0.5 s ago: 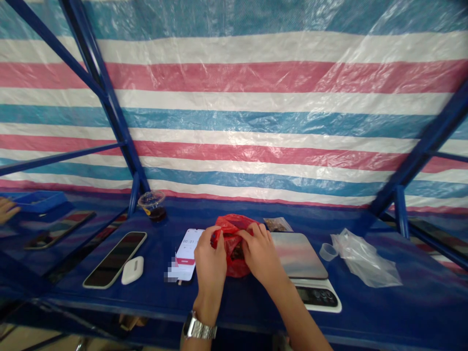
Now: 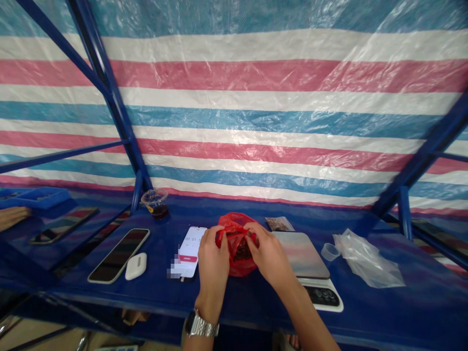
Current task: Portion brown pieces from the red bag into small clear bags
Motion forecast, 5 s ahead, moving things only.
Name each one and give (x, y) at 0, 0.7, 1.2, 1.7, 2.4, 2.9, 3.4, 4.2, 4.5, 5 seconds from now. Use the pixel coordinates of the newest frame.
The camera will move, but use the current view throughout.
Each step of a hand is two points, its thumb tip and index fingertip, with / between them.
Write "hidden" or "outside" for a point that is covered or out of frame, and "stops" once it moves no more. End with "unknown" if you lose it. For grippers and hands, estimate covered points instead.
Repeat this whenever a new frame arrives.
red plastic bag of brown pieces: (238, 243) (235, 243) (239, 243) (238, 243) (240, 242) (241, 237) (240, 241) (243, 247) (239, 246) (230, 248)
small clear zip bag: (279, 224) (279, 224) (279, 224) (279, 224) (279, 224) (279, 224) (279, 224) (279, 224) (276, 225) (269, 225)
left hand: (222, 234)/(226, 229) (221, 231)/(225, 226) (226, 234)/(230, 223) (210, 231)/(216, 222) (214, 240)/(224, 235) (207, 243)/(218, 222) (206, 243)/(216, 224) (213, 233)/(217, 227) (215, 234)/(222, 229) (252, 240)/(257, 238)
right hand: (250, 237)/(242, 229) (245, 228)/(241, 223) (251, 229)/(245, 219) (267, 232)/(259, 227) (271, 244)/(255, 236) (275, 243)/(259, 226) (273, 235)/(257, 223) (304, 217)/(301, 216) (289, 225)/(289, 225) (277, 227)/(286, 218)

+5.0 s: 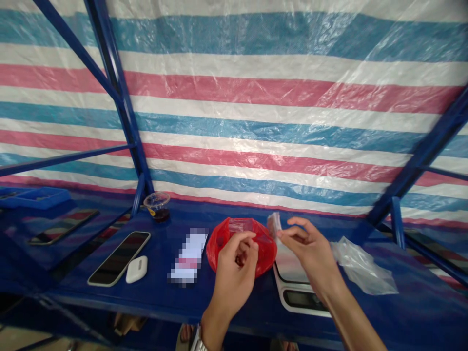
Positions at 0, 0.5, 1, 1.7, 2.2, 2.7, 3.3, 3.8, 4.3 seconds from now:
red plastic bag of brown pieces: (241, 242) (241, 242) (241, 242) (241, 242) (241, 242) (241, 242) (241, 242) (241, 242) (245, 252)
small clear zip bag: (274, 225) (259, 245) (255, 247) (248, 238) (247, 236) (242, 237) (245, 234) (248, 233) hidden
left hand: (254, 243)/(258, 242) (258, 245)/(256, 253) (253, 246)/(254, 257) (236, 234)/(238, 244) (245, 254)/(241, 227) (243, 247)/(238, 227) (242, 244)/(241, 224) (243, 245)/(244, 223) (236, 243)/(229, 220)
right hand: (277, 231)/(285, 224) (252, 256)/(257, 245) (256, 245)/(262, 233) (260, 232)/(263, 231) (247, 234)/(252, 219) (248, 234)/(251, 221) (253, 231)/(249, 222) (262, 234)/(253, 229) unknown

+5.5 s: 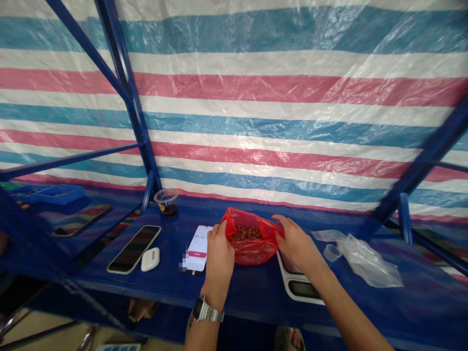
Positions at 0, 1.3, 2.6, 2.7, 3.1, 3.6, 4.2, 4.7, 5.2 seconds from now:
red plastic bag of brown pieces: (252, 238) (263, 239) (250, 233) stops
small clear zip bag: (327, 235) (327, 235) (240, 239) (231, 237) (220, 241) (241, 256) (240, 257) (237, 245) (247, 251)
small clear measuring cup: (332, 253) (332, 253) hidden hidden (332, 248) (293, 244) (246, 238) (250, 235) (253, 240)
left hand: (221, 239)/(229, 220) (241, 240)/(249, 233) (243, 241)/(241, 230) (233, 238)/(227, 223) (221, 244)/(219, 228) (244, 255)/(241, 247) (245, 247)/(244, 243) (229, 253)/(236, 230) (247, 254)/(250, 233)
right hand: (280, 230)/(271, 216) (365, 245)/(353, 234) (298, 231)/(295, 229) (318, 240)/(318, 234) (325, 248)/(330, 245) (263, 233)/(255, 234) (250, 242)/(244, 239) (254, 242)/(247, 230) (260, 250)/(241, 237)

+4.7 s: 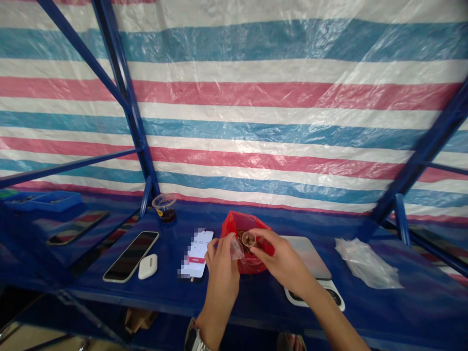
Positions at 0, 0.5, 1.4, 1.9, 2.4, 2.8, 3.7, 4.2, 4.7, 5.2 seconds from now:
small clear zip bag: (236, 250) (246, 256) (247, 256) (226, 255) (238, 260) (233, 260) (233, 262) (234, 250) (240, 252) (235, 252)
small clear measuring cup: (249, 240) (251, 245) (254, 250) (250, 244) (250, 236) (248, 241) (249, 245) (253, 237) (247, 246) (250, 240)
left hand: (229, 258)/(234, 235) (246, 259)/(249, 237) (252, 257)/(252, 241) (233, 248)/(233, 251) (240, 242)/(242, 246) (235, 238)/(239, 247) (239, 243)/(243, 250) (237, 251)/(237, 242) (244, 256)/(242, 244) (240, 251)/(237, 249)
right hand: (253, 246)/(246, 235) (259, 255)/(240, 242) (265, 257)/(242, 239) (264, 251)/(247, 241) (259, 240)/(246, 232) (257, 245)/(243, 237) (256, 253)/(242, 241) (261, 245)/(250, 233) (256, 253)/(236, 243) (261, 247)/(240, 238)

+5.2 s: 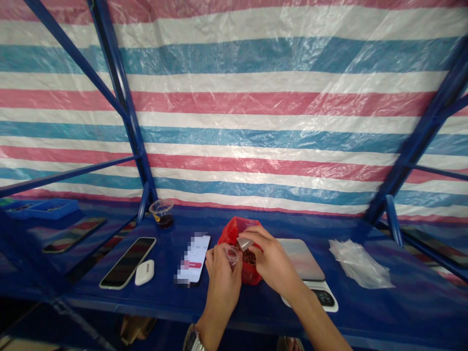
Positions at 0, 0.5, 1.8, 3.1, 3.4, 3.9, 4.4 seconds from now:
small clear zip bag: (232, 256) (235, 267) (235, 262) (225, 255) (224, 255) (225, 254) (228, 255)
small clear measuring cup: (244, 243) (249, 257) (241, 254) (245, 251) (243, 252) (243, 248) (252, 244)
left hand: (235, 255)/(233, 252) (238, 272)/(235, 266) (238, 264)/(240, 256) (231, 255)/(226, 253) (230, 253)/(226, 253) (232, 247)/(229, 252) (235, 251)/(232, 250)
right hand: (255, 250)/(235, 241) (261, 265)/(243, 254) (252, 262)/(235, 251) (252, 254)/(241, 244) (251, 257)/(238, 247) (247, 252)/(238, 247) (252, 248)/(243, 239)

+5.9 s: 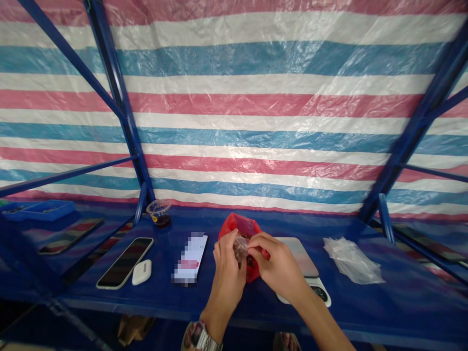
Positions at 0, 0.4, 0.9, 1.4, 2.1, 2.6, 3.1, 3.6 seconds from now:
small clear zip bag: (241, 249) (285, 255) (288, 253) (288, 253) (288, 253) (249, 250) (237, 249) (238, 246)
small clear measuring cup: (244, 252) (244, 246) (243, 240) (243, 240) (243, 240) hidden hidden hidden
left hand: (242, 256)/(237, 232) (260, 268)/(252, 237) (253, 260)/(264, 255) (263, 257)/(266, 248) (272, 266)/(279, 260) (255, 249)/(250, 244) (244, 247)/(246, 247) (242, 248)/(247, 248)
right hand: (253, 247)/(248, 255) (298, 242)/(295, 248) (316, 236)/(309, 232) (319, 237)/(312, 233) (297, 240)/(296, 242) (252, 235)/(249, 227) (242, 237)/(236, 231) (241, 237)/(237, 233)

